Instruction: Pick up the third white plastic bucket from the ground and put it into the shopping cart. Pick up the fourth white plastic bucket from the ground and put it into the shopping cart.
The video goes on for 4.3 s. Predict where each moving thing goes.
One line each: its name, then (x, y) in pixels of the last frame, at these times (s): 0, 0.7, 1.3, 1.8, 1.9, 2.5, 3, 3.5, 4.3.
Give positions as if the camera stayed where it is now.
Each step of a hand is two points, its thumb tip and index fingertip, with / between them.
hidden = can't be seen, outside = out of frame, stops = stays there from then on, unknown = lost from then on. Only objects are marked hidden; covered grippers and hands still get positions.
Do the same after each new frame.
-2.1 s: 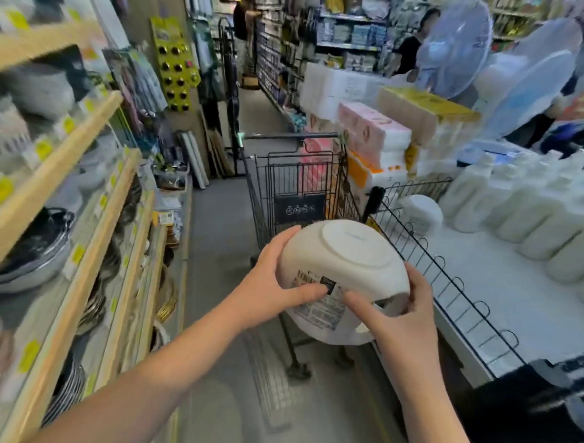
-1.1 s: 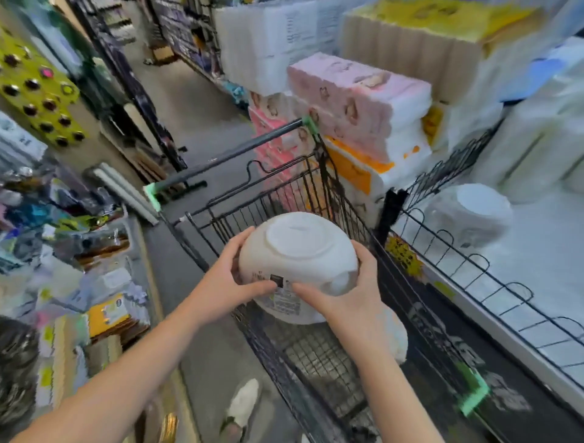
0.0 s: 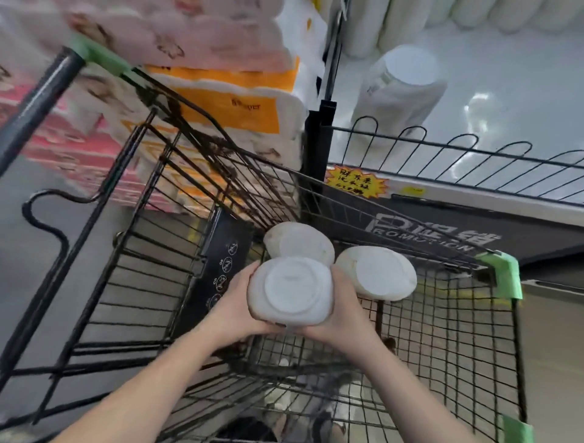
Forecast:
white plastic bucket: (291, 291) (290, 292) (290, 293) (303, 298) (303, 298) hidden hidden hidden hidden
left hand: (288, 335)/(263, 260) (279, 316)/(270, 264) (270, 312)/(264, 264) (306, 279)/(303, 242) (332, 258)/(329, 221) unknown
right hand: (287, 322)/(306, 266) (289, 304)/(297, 272) (297, 315)/(310, 280) (333, 284)/(351, 250) (362, 277)/(382, 240) unknown

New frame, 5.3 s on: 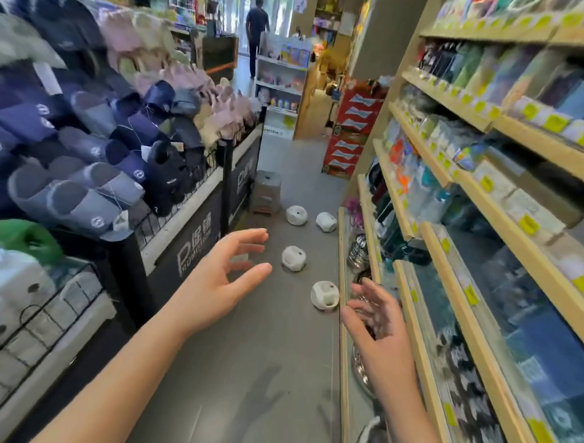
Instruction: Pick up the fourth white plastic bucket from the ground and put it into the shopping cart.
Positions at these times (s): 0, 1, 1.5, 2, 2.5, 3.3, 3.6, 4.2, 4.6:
white plastic bucket: (325, 295) (325, 295) (325, 295) (323, 293) (323, 280) (352, 167) (343, 134) (294, 109) (257, 126)
left hand: (267, 261)/(268, 231) (334, 231)/(332, 228) (330, 279)/(325, 276) (326, 285)/(322, 284) (326, 272)/(319, 270) (346, 162)/(340, 153) (335, 134)/(329, 121) (289, 111)/(271, 96) (265, 127)/(235, 116)
right hand: (345, 312)/(362, 281) (348, 244)/(351, 246) (334, 288)/(334, 298) (329, 282)/(333, 304) (330, 269)/(336, 285) (354, 167)/(373, 169) (345, 132)/(364, 134) (303, 110)/(308, 102) (274, 124)/(261, 108)

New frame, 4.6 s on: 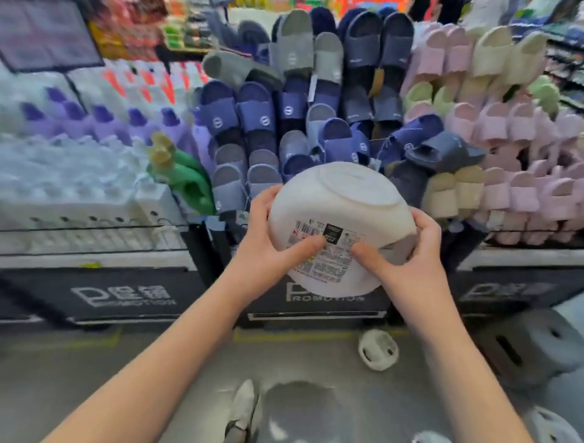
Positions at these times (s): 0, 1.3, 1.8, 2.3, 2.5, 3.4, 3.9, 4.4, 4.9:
white plastic bucket: (340, 229) hidden hidden outside outside outside outside outside outside
right hand: (357, 250)/(401, 206) outside outside outside outside outside outside outside outside

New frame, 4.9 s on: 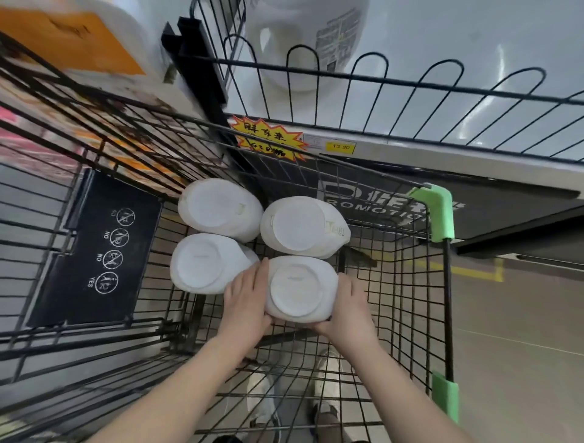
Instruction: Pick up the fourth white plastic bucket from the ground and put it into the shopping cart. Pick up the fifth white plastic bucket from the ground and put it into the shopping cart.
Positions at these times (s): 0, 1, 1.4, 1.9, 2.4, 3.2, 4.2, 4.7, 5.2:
white plastic bucket: (301, 289) (316, 326) stops
black wire shopping cart with green corners: (224, 274) (224, 274) (224, 274) (224, 274) (224, 274) (224, 274) (164, 290) (187, 300) (214, 323)
left hand: (270, 314)/(262, 257) (382, 313)/(352, 230) unknown
right hand: (304, 323)/(331, 278) (425, 324)/(463, 269) unknown

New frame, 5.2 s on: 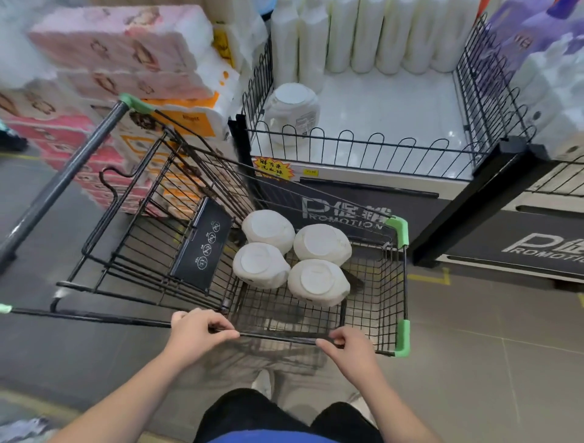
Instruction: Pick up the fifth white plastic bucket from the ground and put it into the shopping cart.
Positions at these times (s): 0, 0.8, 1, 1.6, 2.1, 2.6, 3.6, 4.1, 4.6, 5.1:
black wire shopping cart with green corners: (242, 256) (345, 273) (364, 275) (461, 280) (528, 286) (569, 294) outside outside outside outside
left hand: (244, 331)/(233, 332) (344, 350)/(328, 351) (370, 353)/(352, 352) (457, 360)/(434, 362) (530, 368)/(509, 372) (576, 381)/(563, 388) outside outside outside outside
right hand: (316, 340)/(328, 337) (419, 373)/(430, 372) (446, 381)/(456, 377) (528, 384)/(538, 378) outside outside outside outside outside outside

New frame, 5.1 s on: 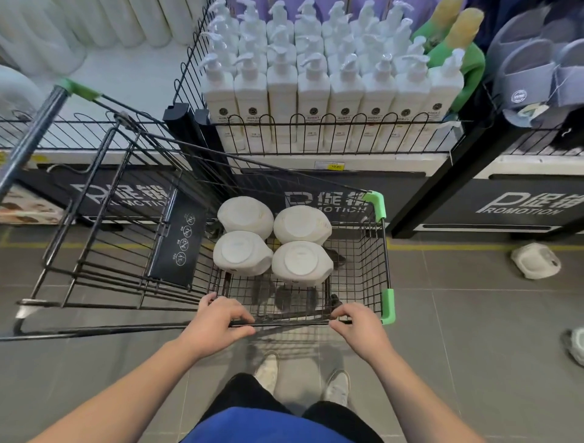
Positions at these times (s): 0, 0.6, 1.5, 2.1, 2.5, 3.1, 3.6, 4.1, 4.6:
left hand: (256, 325)/(253, 319) (333, 275)/(333, 254) outside outside outside outside outside outside/(582, 322) outside/(583, 330)
right hand: (330, 321)/(331, 315) (370, 282)/(375, 269) outside outside outside outside outside outside outside

